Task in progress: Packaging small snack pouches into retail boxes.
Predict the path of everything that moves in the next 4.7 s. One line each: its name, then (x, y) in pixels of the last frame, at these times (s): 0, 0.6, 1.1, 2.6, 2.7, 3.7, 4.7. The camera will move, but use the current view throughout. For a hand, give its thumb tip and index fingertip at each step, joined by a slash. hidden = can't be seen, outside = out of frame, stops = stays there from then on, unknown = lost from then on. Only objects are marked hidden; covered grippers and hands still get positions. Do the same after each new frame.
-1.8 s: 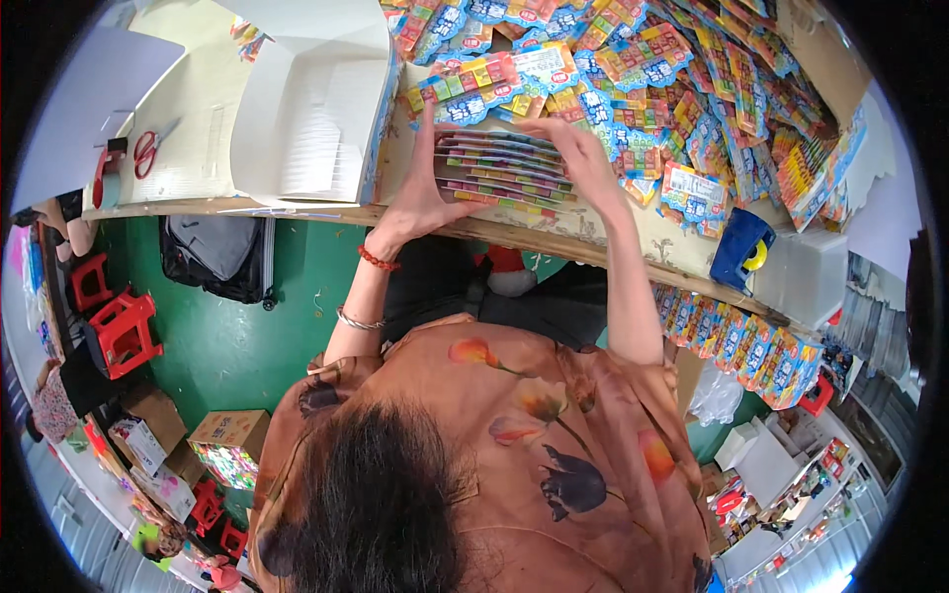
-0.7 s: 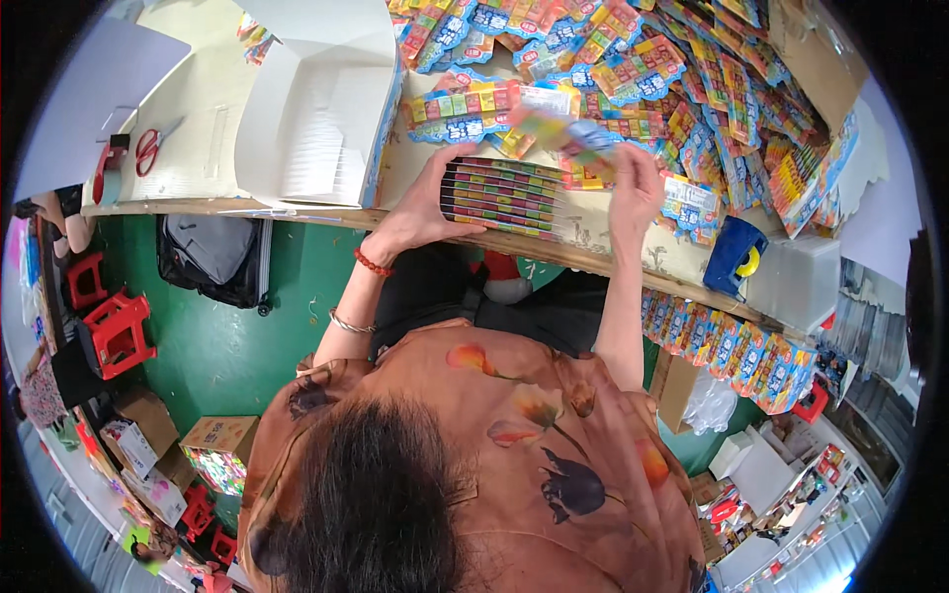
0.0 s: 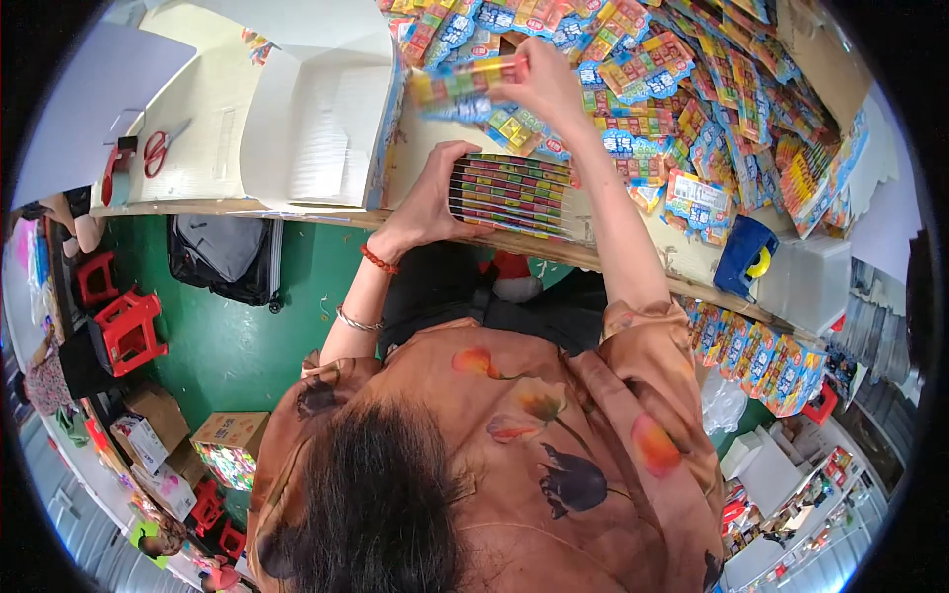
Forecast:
left hand: (489, 229)/(476, 146) (496, 231)/(446, 120) (491, 230)/(456, 123) (477, 232)/(440, 123) (477, 232)/(439, 123) (479, 234)/(441, 122) (482, 233)/(452, 129)
right hand: (496, 86)/(527, 58) (466, 140)/(480, 107) (612, 196)/(585, 140) (561, 189)/(570, 156) (560, 186)/(570, 155) (565, 183)/(579, 152) (561, 199)/(571, 157)

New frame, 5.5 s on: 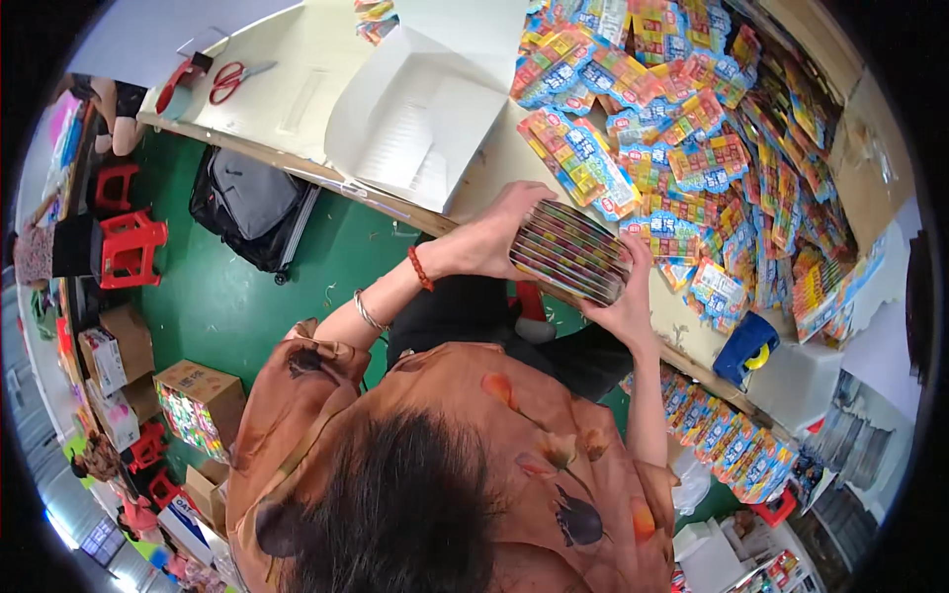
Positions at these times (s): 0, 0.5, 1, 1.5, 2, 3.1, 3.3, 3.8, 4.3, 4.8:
white cardboard retail box with lid: (418, 126) (418, 126) (418, 126) (418, 126) (418, 126) (418, 126) (437, 123) (465, 78) stops
stack of colorful snack pouches: (571, 252) (397, 93) (441, 133) (442, 141) (441, 143) (447, 144) (440, 164) (479, 119) (484, 99) (473, 95)
stack of colorful snack pouches: hidden hidden hidden hidden hidden hidden hidden hidden (591, 165) (573, 151)
left hand: (540, 276)/(554, 197) (349, 138)/(362, 35) (409, 165)/(413, 86) (417, 158)/(424, 81) (414, 183)/(441, 95) (395, 184)/(435, 103) (406, 211)/(442, 98) (433, 161)/(464, 77) (449, 149)/(466, 43) (545, 212)/(548, 176)
right hand: (584, 295)/(622, 234) (431, 167)/(471, 48) (476, 175)/(495, 121) (485, 167)/(484, 165) (464, 179)/(466, 187) (452, 197)/(456, 201) (478, 131)/(543, 87) (551, 71)/(559, 32) (656, 127)/(662, 112) (562, 177)/(614, 139)

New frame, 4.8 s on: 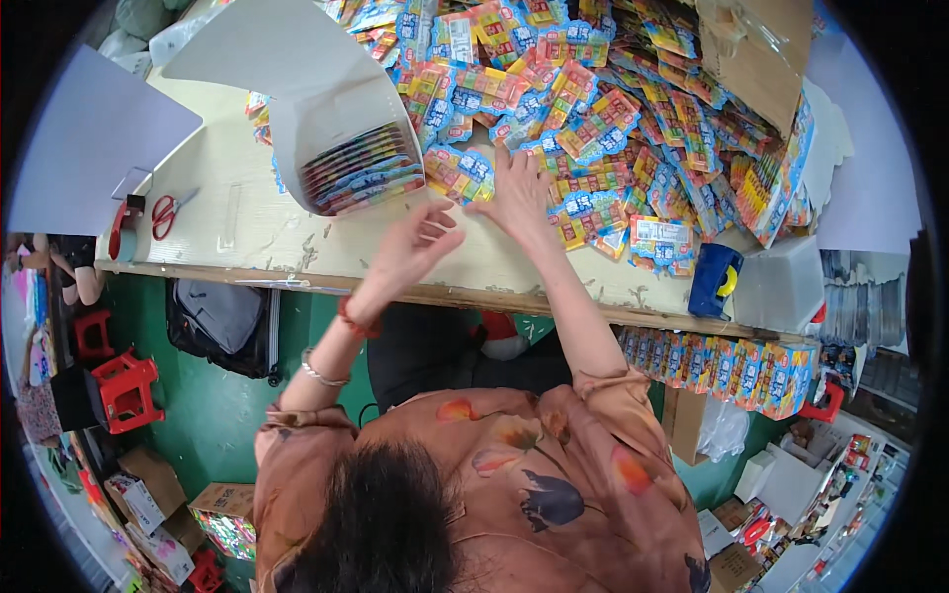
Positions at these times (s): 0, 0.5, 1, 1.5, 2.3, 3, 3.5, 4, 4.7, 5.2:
stack of colorful snack pouches: (467, 176) (515, 230) (466, 232) (476, 225) (550, 164) (481, 215) (480, 249) (465, 241) (502, 269) (508, 258)
left hand: (458, 243)/(451, 209) (490, 241)/(485, 199) (463, 231)/(460, 223) (465, 256)/(455, 209) (535, 185)/(518, 148) (468, 236)/(454, 206) (467, 268)/(454, 243) (455, 264)/(444, 242) (469, 283)/(485, 251) (490, 257)/(437, 179)
right hand: (468, 203)/(500, 148) (531, 262)/(527, 204) (541, 237)/(544, 223) (560, 238)/(570, 203) (604, 227)/(608, 197) (588, 225)/(602, 174) (613, 176)/(635, 154) (604, 179)/(624, 167) (585, 175)/(587, 160) (528, 232)/(516, 193)

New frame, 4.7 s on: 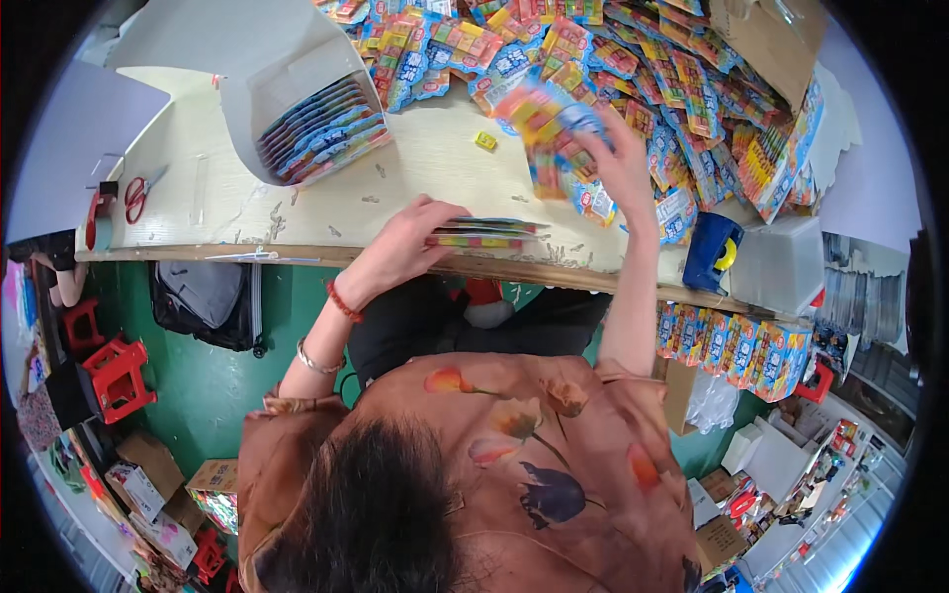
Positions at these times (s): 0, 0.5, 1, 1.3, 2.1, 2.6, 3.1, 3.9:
stack of colorful snack pouches: (483, 233) (490, 221) (506, 203) (505, 195) (500, 215) (494, 188) (474, 216) (484, 218)
left hand: (447, 248)/(465, 214) (471, 220)/(411, 136) (484, 223)/(487, 140) (483, 222)/(467, 131) (471, 234)/(479, 193) (475, 232)/(460, 181) (442, 241)/(443, 174) (450, 243)/(460, 186)
right hand: (578, 132)/(580, 117) (512, 193)/(500, 150) (563, 202)/(551, 168) (572, 190)/(557, 159) (585, 120)/(613, 89) (549, 171)/(548, 153) (573, 94)/(576, 90) (587, 68)/(562, 43)

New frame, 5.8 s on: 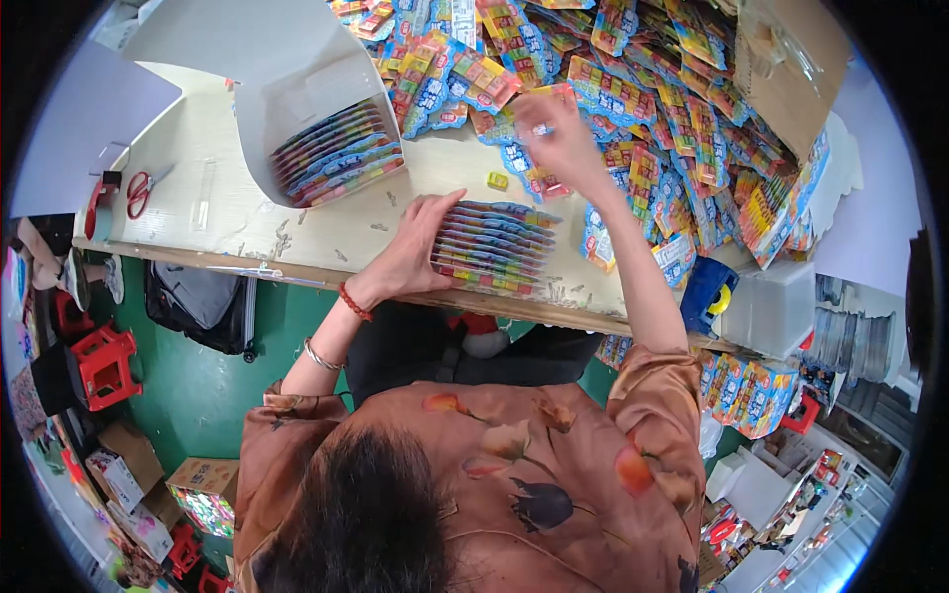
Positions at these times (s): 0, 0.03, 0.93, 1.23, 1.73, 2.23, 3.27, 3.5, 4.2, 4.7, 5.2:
stack of colorful snack pouches: (492, 246) (492, 247) (492, 247) (480, 245) (484, 239) (484, 236) (486, 243) (482, 243) (480, 246) (482, 245) (479, 266)
small yellow candy: (498, 181) (498, 181) (498, 181) (478, 174) (599, 174) hidden hidden hidden hidden hidden hidden
left hand: (455, 275)/(463, 191) (456, 277)/(464, 194) (457, 286)/(457, 187) (442, 282)/(453, 194) (445, 275)/(455, 194) (438, 272)/(451, 190) (456, 277)/(438, 175) (447, 274)/(438, 182) (451, 290)/(434, 184) (445, 277)/(440, 195) (453, 297)/(444, 230)
right hand: (516, 135)/(511, 132) (535, 122)/(538, 124) (492, 175)/(491, 173) (488, 180)/(480, 170) (595, 191)/(603, 175) (834, 292)/(839, 303) (580, 249)/(562, 193) (574, 239)/(549, 202) (540, 237)/(541, 212) (533, 253)/(539, 204) (505, 302)/(527, 222)

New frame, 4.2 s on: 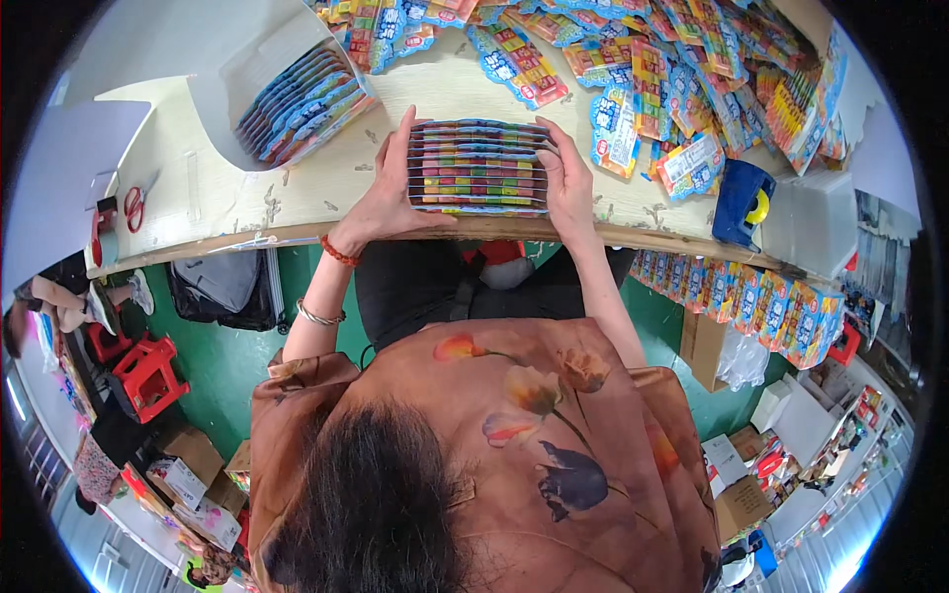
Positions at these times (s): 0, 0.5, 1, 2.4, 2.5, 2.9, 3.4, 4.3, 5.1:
white cardboard retail box with lid: (285, 93) (285, 93) (285, 93) (285, 93) (285, 93) (275, 76) (356, 165) (371, 177) (370, 172)
stack of colorful snack pouches: (300, 104) (300, 104) (300, 104) (300, 104) (300, 104) (296, 108) (357, 210) (372, 216) (373, 213)
stack of colorful snack pouches: (477, 168) (480, 167) (478, 188) (263, 48) (265, 46) (264, 50) (358, 117) (371, 133) (373, 126)
left hand: (454, 220)/(414, 111) (448, 208)/(424, 122) (456, 226)/(429, 156) (259, 78)/(219, 31) (262, 83)/(233, 38) (240, 111)/(219, 97) (296, 173)/(298, 156) (307, 231)/(285, 179) (306, 182)/(297, 166)
right hand: (543, 148)/(540, 121) (538, 166)/(536, 113) (515, 224)/(523, 132) (280, 59)/(239, 43) (268, 78)/(240, 48) (332, 16)/outside (434, 159)/(454, 84) (319, 103)/(315, 100) (338, 140)/(324, 133)

